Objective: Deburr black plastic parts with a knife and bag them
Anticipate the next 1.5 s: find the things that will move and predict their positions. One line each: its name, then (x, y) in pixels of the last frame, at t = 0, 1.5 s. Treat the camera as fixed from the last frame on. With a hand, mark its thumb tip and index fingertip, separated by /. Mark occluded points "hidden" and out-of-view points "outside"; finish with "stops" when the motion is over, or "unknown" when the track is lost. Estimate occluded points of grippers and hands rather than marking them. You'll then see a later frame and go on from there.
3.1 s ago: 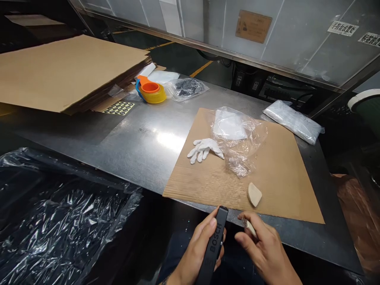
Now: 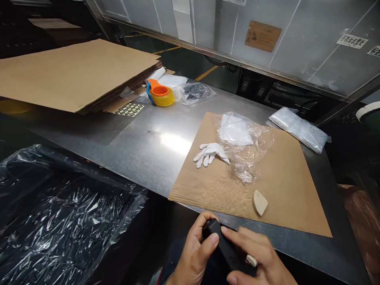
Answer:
black plastic Bosch part: (227, 252) (234, 215)
small deburring knife: (251, 260) (266, 194)
left hand: (218, 233)/(218, 224) (225, 224)/(221, 216)
right hand: (232, 280)/(231, 232) (247, 196)/(245, 193)

